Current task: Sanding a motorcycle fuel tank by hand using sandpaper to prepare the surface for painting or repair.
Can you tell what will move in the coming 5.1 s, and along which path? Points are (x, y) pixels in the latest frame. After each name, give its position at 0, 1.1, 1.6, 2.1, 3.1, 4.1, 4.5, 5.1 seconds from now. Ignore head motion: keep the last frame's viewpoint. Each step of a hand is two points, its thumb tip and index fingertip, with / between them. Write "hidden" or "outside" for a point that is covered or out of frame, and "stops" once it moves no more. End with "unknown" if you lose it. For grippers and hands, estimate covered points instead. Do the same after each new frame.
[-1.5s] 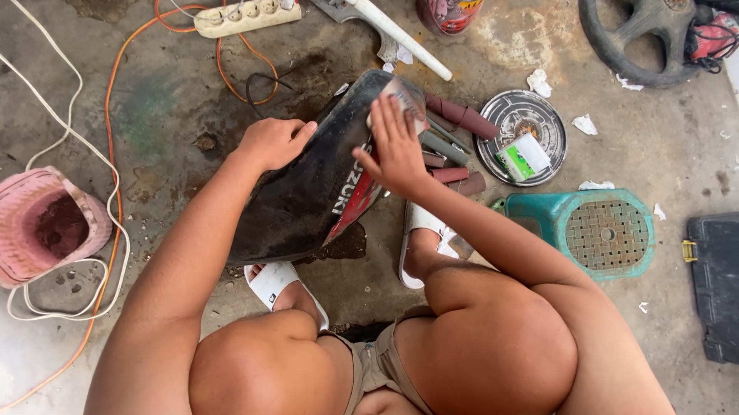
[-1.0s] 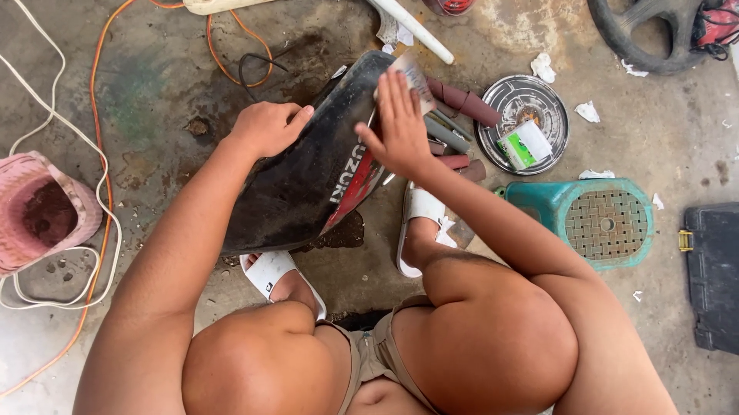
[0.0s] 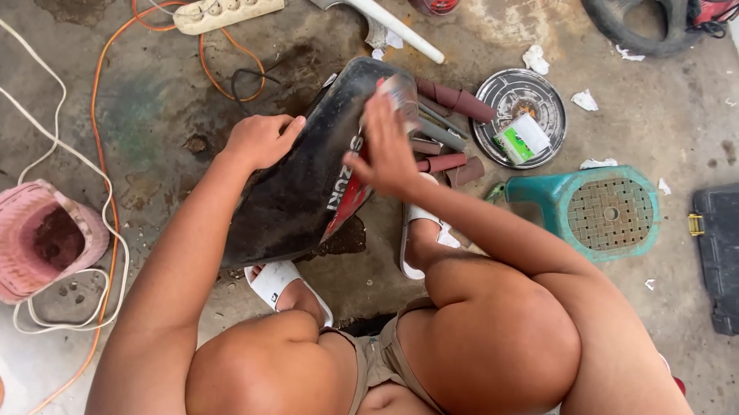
sheet of sandpaper: (395, 104) (404, 88) (395, 93) (367, 138) (354, 111) (349, 123) (362, 101) (363, 111)
right hand: (340, 159)/(366, 103) (354, 131)/(379, 79) (339, 150)/(365, 90) (328, 204)/(340, 140) (331, 185)/(336, 108) (334, 194)/(326, 124) (340, 175)/(338, 104) (336, 186)/(340, 114)

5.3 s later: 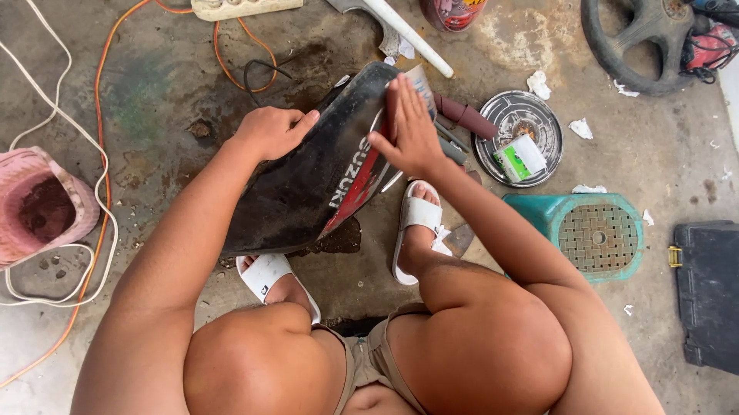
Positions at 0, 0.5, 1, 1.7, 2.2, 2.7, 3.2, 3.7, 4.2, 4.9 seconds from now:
sheet of sandpaper: (415, 96) (399, 103) (406, 89) (366, 138) (382, 108) (413, 105) (411, 99) (419, 98) (431, 99) (423, 96)
right hand: (365, 139)/(391, 82) (343, 159)/(376, 96) (347, 133)/(392, 76) (339, 197)/(349, 137) (344, 163)/(370, 105) (355, 141)/(402, 91) (354, 139)/(396, 86) (358, 117)/(401, 78) (385, 92)/(418, 76) (383, 101)/(404, 74)

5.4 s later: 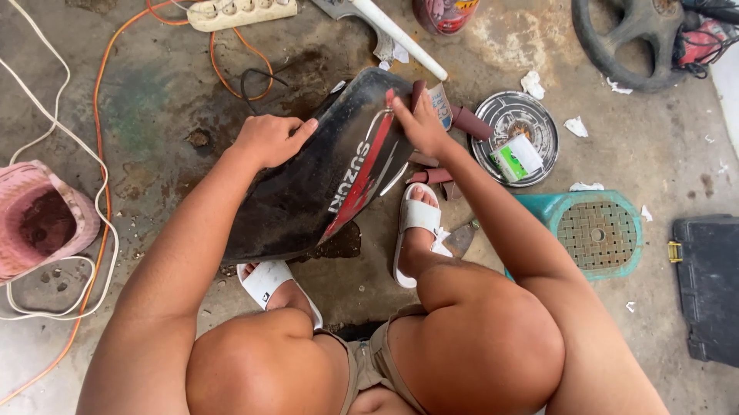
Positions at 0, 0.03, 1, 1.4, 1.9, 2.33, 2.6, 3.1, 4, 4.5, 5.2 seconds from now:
sheet of sandpaper: (433, 107) (431, 107) (418, 100) (432, 109) (431, 106) (417, 101) (432, 105) (400, 103) (435, 110) (404, 101) (411, 106)
right hand: (389, 94)/(415, 80) (382, 101)/(410, 81) (375, 104)/(395, 81) (393, 101)/(412, 86) (382, 120)/(416, 89) (360, 134)/(399, 87) (374, 120)/(421, 87) (340, 151)/(385, 96) (390, 99)/(427, 86) (340, 140)/(382, 84) (353, 137)/(392, 89)

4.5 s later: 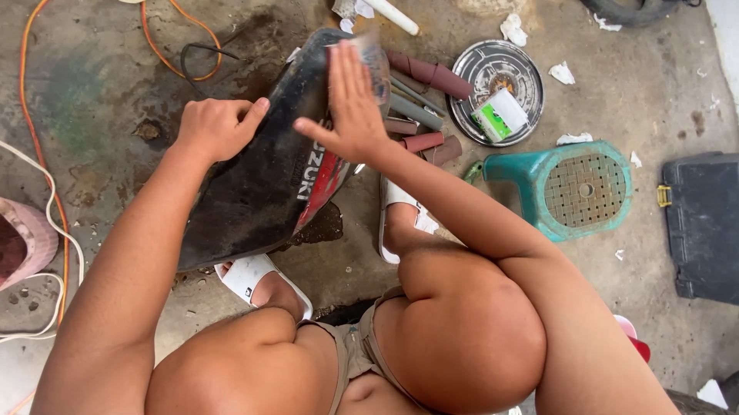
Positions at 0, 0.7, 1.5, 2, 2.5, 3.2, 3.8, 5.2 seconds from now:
sheet of sandpaper: (361, 68) (371, 72) (355, 74) (345, 69) (374, 72) (373, 77) (382, 70) (383, 67)
right hand: (293, 122)/(334, 49) (307, 116)/(347, 54) (297, 122)/(331, 60) (298, 122)/(321, 55) (326, 108)/(357, 50) (312, 111)/(345, 53) (326, 83)/(357, 38) (322, 76)/(366, 35)

